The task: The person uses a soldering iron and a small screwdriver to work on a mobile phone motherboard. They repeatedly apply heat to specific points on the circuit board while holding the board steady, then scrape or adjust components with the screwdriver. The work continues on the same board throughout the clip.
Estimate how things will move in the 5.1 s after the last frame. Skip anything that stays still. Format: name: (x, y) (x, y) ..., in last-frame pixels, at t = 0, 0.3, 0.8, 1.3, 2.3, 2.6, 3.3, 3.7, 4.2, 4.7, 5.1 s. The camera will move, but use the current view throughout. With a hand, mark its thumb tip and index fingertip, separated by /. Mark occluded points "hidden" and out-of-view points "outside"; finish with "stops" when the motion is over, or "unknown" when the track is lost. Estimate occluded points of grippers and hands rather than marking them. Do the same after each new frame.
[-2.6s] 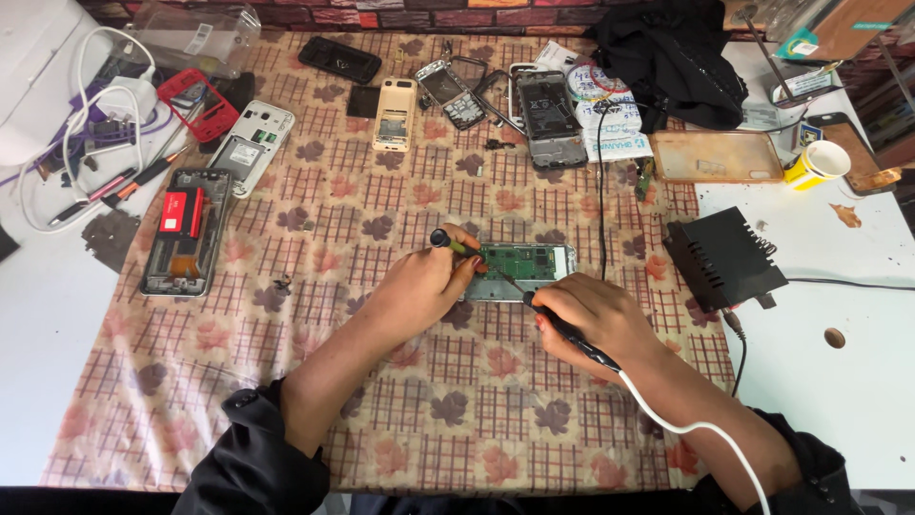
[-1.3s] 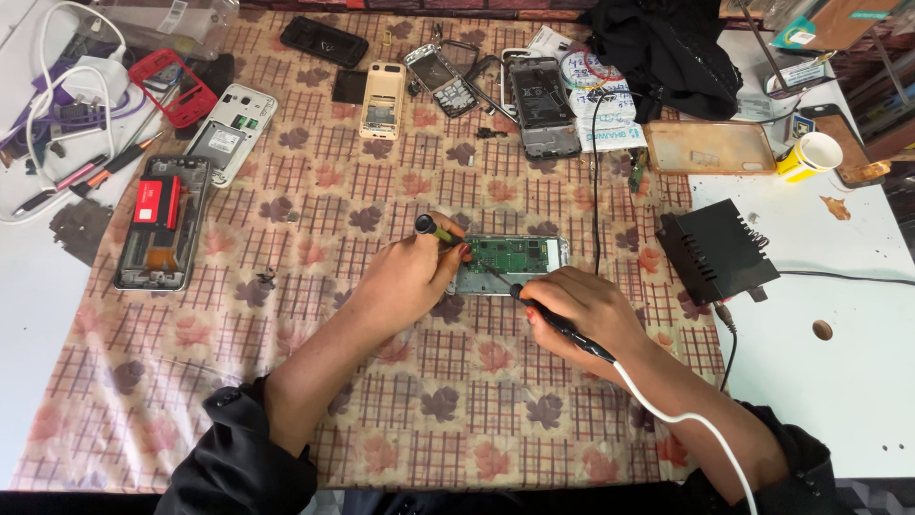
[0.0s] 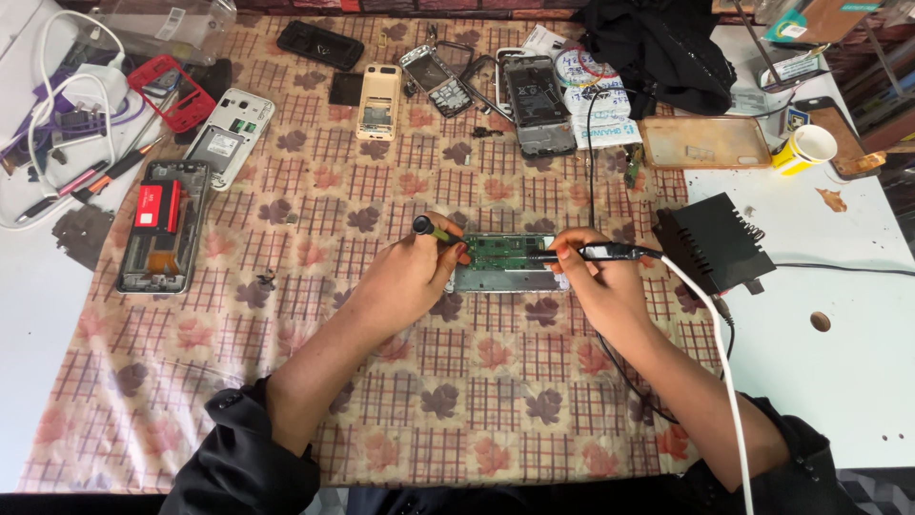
black soldering iron with white cord: (589, 252) (577, 271) (591, 248) (584, 254) (591, 253) (572, 280) (587, 251) (575, 265) (570, 274) (595, 247) (594, 248)
right hand: (559, 250)/(552, 249) (549, 267)/(550, 257) (557, 243)/(550, 241) (550, 250)/(545, 244) (556, 248)/(551, 241) (530, 270)/(537, 264) (555, 249)/(550, 244) (545, 261)/(548, 249) (532, 267)/(537, 263) (563, 244)/(557, 244) (561, 247)/(558, 246)

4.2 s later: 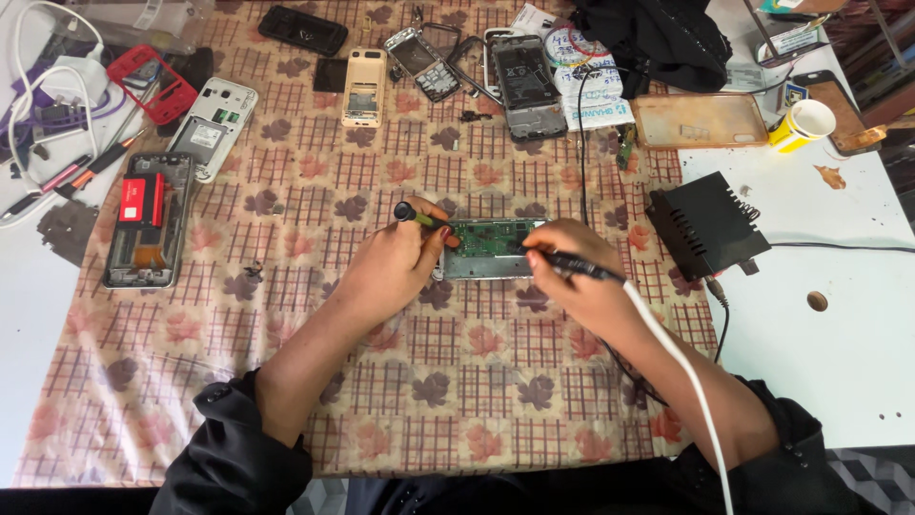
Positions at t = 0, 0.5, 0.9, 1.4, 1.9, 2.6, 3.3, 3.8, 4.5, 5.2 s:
black soldering iron with white cord: (563, 260) (589, 231) (588, 233) (571, 257) (572, 255) (574, 251) (571, 250) (570, 249) (562, 257) (538, 292)
right hand: (525, 253)/(530, 250) (556, 229)/(551, 229) (555, 233)/(552, 232) (538, 251)/(538, 246) (542, 250)/(543, 239) (545, 248)/(545, 239) (542, 247)/(543, 237) (542, 247)/(542, 236) (533, 252)/(534, 239) (515, 281)/(514, 264)

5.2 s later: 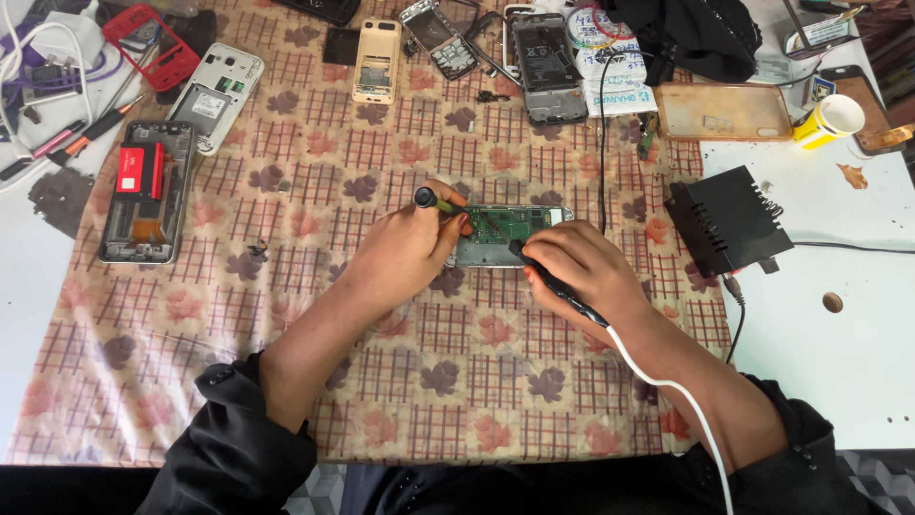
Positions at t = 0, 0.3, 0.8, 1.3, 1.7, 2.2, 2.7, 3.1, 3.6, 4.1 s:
black soldering iron with white cord: (552, 282) (549, 284) (555, 278) (557, 271) (573, 244) (575, 239) (589, 240) (573, 251) stops
right hand: (528, 270)/(529, 252) (526, 272)/(527, 254) (530, 271)/(529, 250) (528, 264)/(532, 245) (545, 242)/(545, 227) (547, 235)/(548, 221) (556, 232)/(557, 222) (539, 246)/(545, 232) (541, 248)/(545, 236) (546, 243)/(548, 233)

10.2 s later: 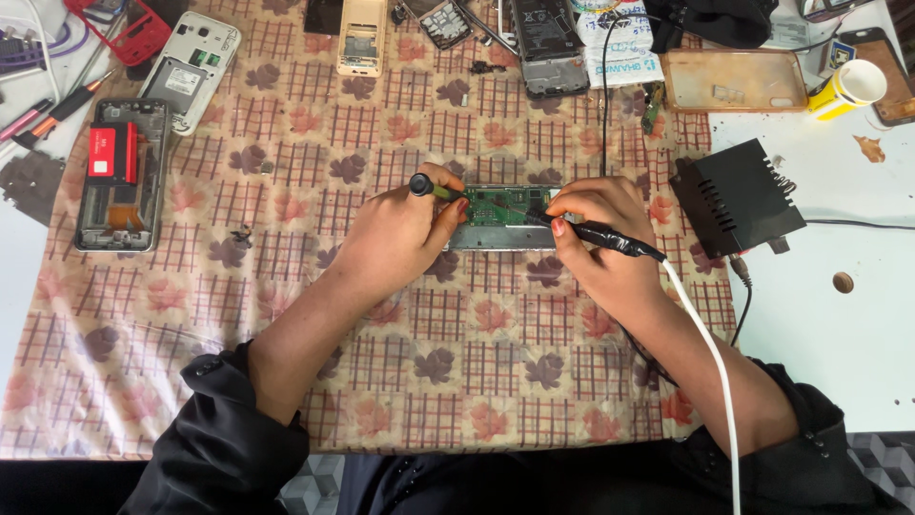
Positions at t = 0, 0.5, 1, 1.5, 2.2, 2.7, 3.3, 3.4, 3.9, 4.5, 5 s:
black soldering iron with white cord: (589, 232) (587, 232) (588, 233) (589, 233) (589, 232) (587, 233) (586, 236) (586, 236) (571, 250) (566, 254) (593, 233)
right hand: (551, 221)/(556, 212) (549, 222)/(553, 212) (550, 223)/(553, 215) (552, 220)/(555, 213) (553, 220)/(555, 212) (551, 223)/(554, 214) (551, 224)/(553, 215) (550, 225)/(552, 216) (539, 242)/(543, 228) (535, 247)/(542, 231) (558, 219)/(562, 210)

